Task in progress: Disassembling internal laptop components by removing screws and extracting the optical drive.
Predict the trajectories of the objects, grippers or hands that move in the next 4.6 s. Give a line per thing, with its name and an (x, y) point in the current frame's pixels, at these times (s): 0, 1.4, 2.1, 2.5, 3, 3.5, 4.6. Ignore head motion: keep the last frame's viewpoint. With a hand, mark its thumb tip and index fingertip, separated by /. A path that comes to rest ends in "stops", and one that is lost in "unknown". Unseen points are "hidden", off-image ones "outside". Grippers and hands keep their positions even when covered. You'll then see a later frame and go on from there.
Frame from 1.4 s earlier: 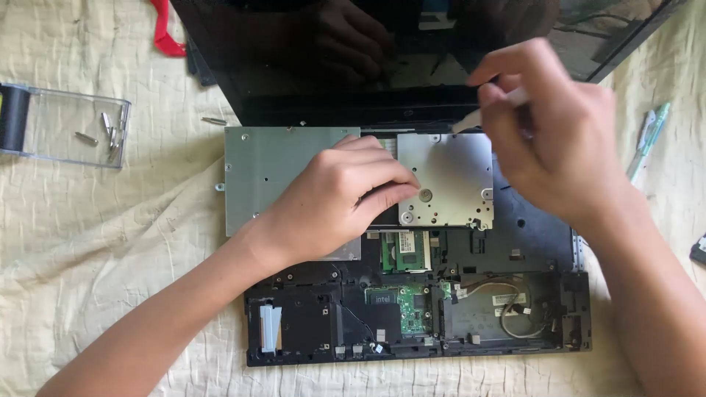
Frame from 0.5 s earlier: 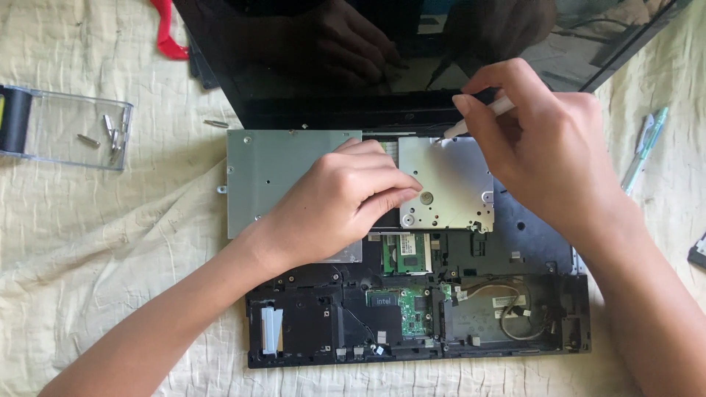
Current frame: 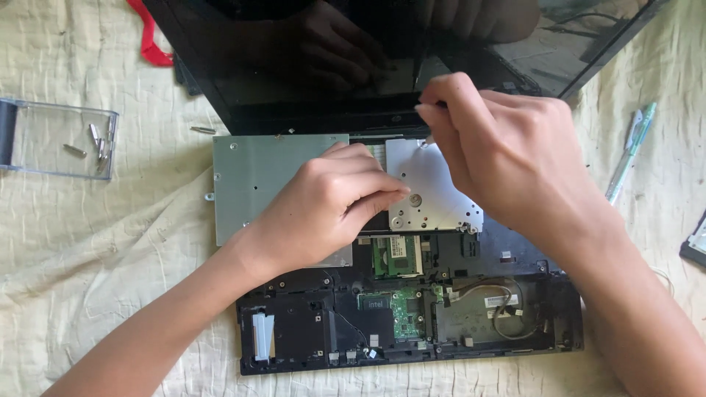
left hand: (403, 200)/(407, 194) (407, 201)/(411, 192) (407, 201)/(409, 195) (408, 200)/(414, 194) (424, 162)/(421, 160) (414, 136)/(409, 144) (424, 146)/(401, 141)
right hand: (428, 105)/(444, 109) (498, 150)/(428, 118) (434, 121)/(445, 114) (472, 131)/(431, 109) (424, 132)/(463, 115) (463, 140)/(451, 120) (435, 132)/(467, 115)

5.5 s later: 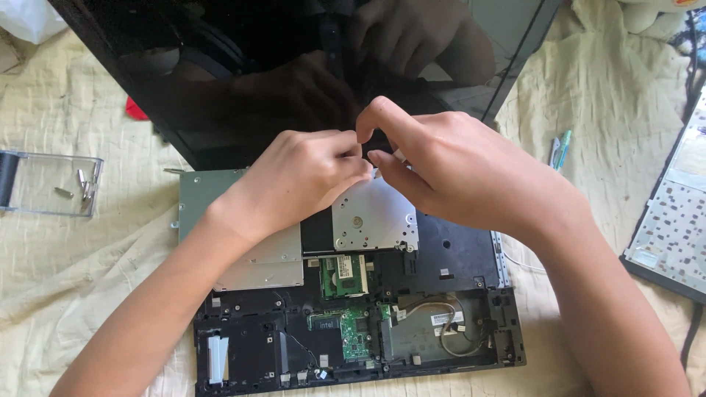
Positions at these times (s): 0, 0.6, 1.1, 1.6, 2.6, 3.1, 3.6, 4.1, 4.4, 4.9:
white precision screwdriver: hidden (417, 162) (379, 143) (378, 141) (495, 209) (434, 238) (443, 239) (445, 237) (460, 241) (468, 229)
left hand: (366, 169)/(343, 172) (353, 169)/(346, 167) (331, 149)/(333, 142) (341, 169)/(343, 156) (345, 194)/(308, 214) (105, 294)/(110, 289) (139, 286)/(145, 279) (268, 275)/(281, 249) (403, 272)/(406, 237) (307, 277)/(316, 262)
right hand: (383, 163)/(375, 143) (396, 164)/(390, 142) (364, 156)/(378, 143) (363, 154)/(377, 140) (408, 222)/(454, 205) (419, 259)/(428, 251) (424, 255)/(427, 244) (425, 250)/(434, 247) (433, 250)/(453, 245) (453, 236)/(461, 228)

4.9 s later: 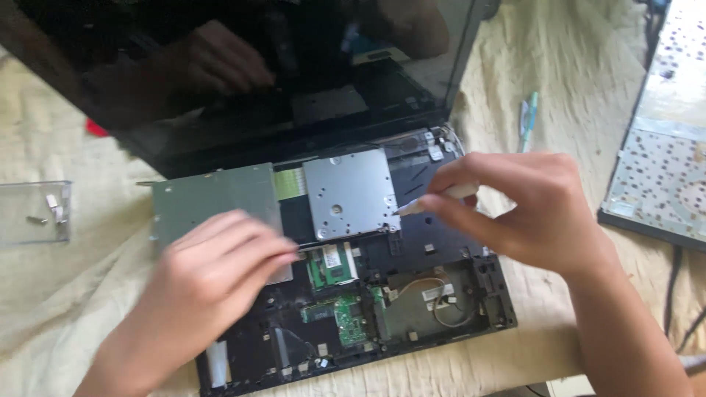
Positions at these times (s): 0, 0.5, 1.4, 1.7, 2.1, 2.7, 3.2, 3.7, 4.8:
white precision screwdriver: (439, 198) (465, 130) (460, 138) (455, 143) (459, 146) (451, 150) (451, 149) (456, 151) (411, 175)
perforated silver drive cover plate: (351, 195) (351, 195) (351, 195) (353, 197) (339, 194) (336, 191) (319, 215) (307, 201) (299, 180)
left hand: (290, 268)/(297, 252) (148, 307)/(142, 292) (332, 255)/(313, 179) (334, 251)/(318, 193) (317, 225)/(312, 213) (304, 202)/(299, 207) (278, 228)/(273, 225) (262, 215)/(260, 213) (266, 192)/(266, 187)
right hand: (425, 207)/(432, 198) (467, 115)/(474, 119) (464, 107)/(458, 126) (459, 113)/(455, 130) (462, 117)/(462, 128) (449, 119)/(452, 140) (449, 120)/(451, 136) (454, 124)/(458, 135) (414, 166)/(417, 162)

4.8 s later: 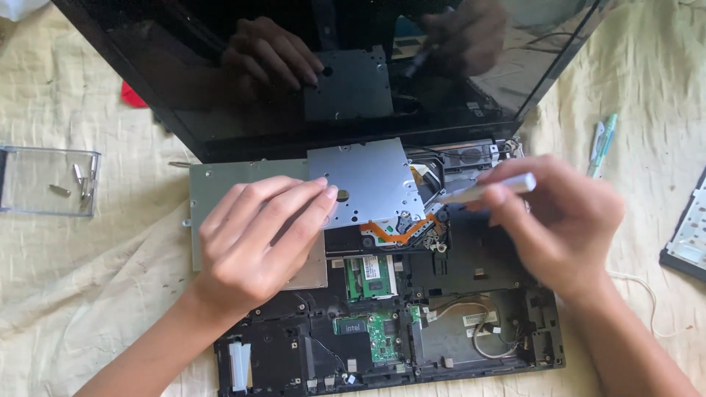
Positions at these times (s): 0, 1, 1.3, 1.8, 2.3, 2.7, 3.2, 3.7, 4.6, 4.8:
white precision screwdriver: (483, 192) (593, 150) (603, 147) (593, 152) (579, 153) (569, 152) (562, 154) (557, 155) (544, 157) (544, 162)
perforated silver drive cover plate: (363, 183) (390, 192) (405, 220) (414, 213) (410, 208) (405, 208) (406, 207) stops
left hand: (328, 194)/(332, 190) (349, 213)/(371, 208) (368, 246)/(382, 238) (373, 235)/(392, 230) (368, 228)/(387, 219) (371, 238)/(392, 213) (380, 245)/(392, 212) (393, 246)/(400, 212) (389, 252)/(401, 224) (397, 254)/(406, 220)
right hand: (490, 183)/(490, 178) (623, 133)/(613, 142) (630, 122)/(608, 134) (612, 127)/(601, 140) (597, 133)/(585, 143) (582, 132)/(577, 141) (573, 134)/(567, 144) (570, 135)/(563, 143) (556, 138)/(548, 146) (553, 145)/(548, 152)

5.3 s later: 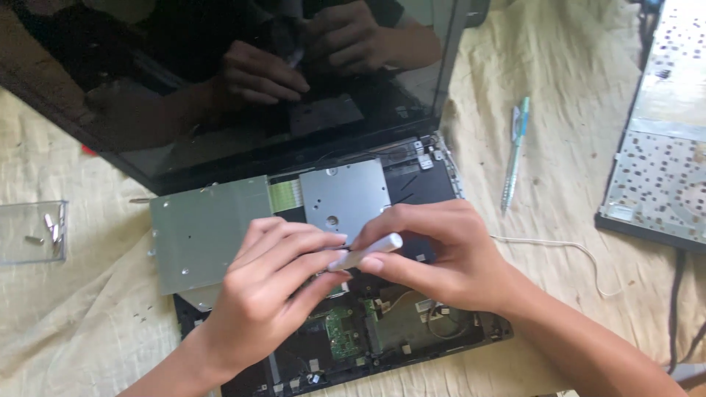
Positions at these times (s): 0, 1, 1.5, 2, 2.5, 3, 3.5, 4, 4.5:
white precision screwdriver: (364, 253) (309, 228) (309, 223) (319, 227) (323, 229) stops
left hand: (347, 276)/(341, 257) (312, 237)/(308, 228) (311, 238)/(306, 230) (318, 241)/(314, 232) stops
right hand: (364, 260)/(359, 248) (473, 41)/outside (476, 37)/outside (463, 53)/(458, 30) (464, 46)/outside (466, 37)/outside (467, 34)/outside (459, 28)/outside (464, 28)/outside

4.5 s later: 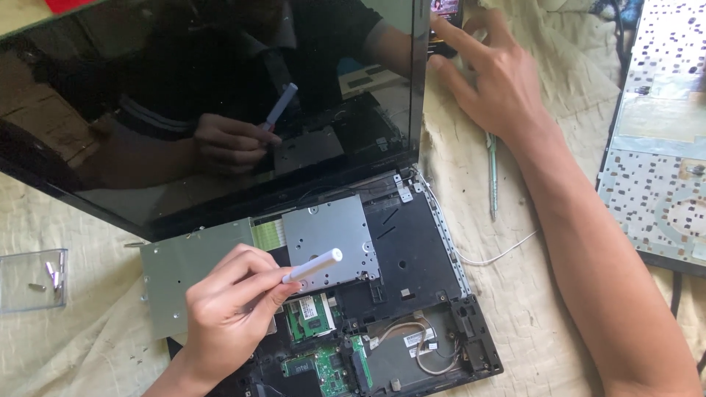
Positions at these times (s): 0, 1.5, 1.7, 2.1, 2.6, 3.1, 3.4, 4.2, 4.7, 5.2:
white precision screwdriver: (306, 269) (295, 268) (303, 268) (305, 274) (322, 300) (321, 305) (320, 307) (321, 295) (386, 271) (445, 296)
left hand: (297, 280)/(295, 270) (285, 284)/(283, 267) (290, 289)/(286, 269) (294, 291)/(291, 272) (285, 310)/(238, 257) (290, 307)/(254, 262) (293, 308)/(258, 264) (297, 305)/(265, 264) (316, 331)/(303, 269) (339, 312)/(333, 271)
right hand: (435, 59)/(435, 19) (609, 25)/(592, 25) (469, 214)/(452, 174) (300, 295)/(299, 267) (324, 305)/(330, 285) (321, 310)/(327, 291) (318, 310)/(323, 292) (320, 302)/(326, 286) (385, 269)/(396, 246) (438, 299)/(443, 291)

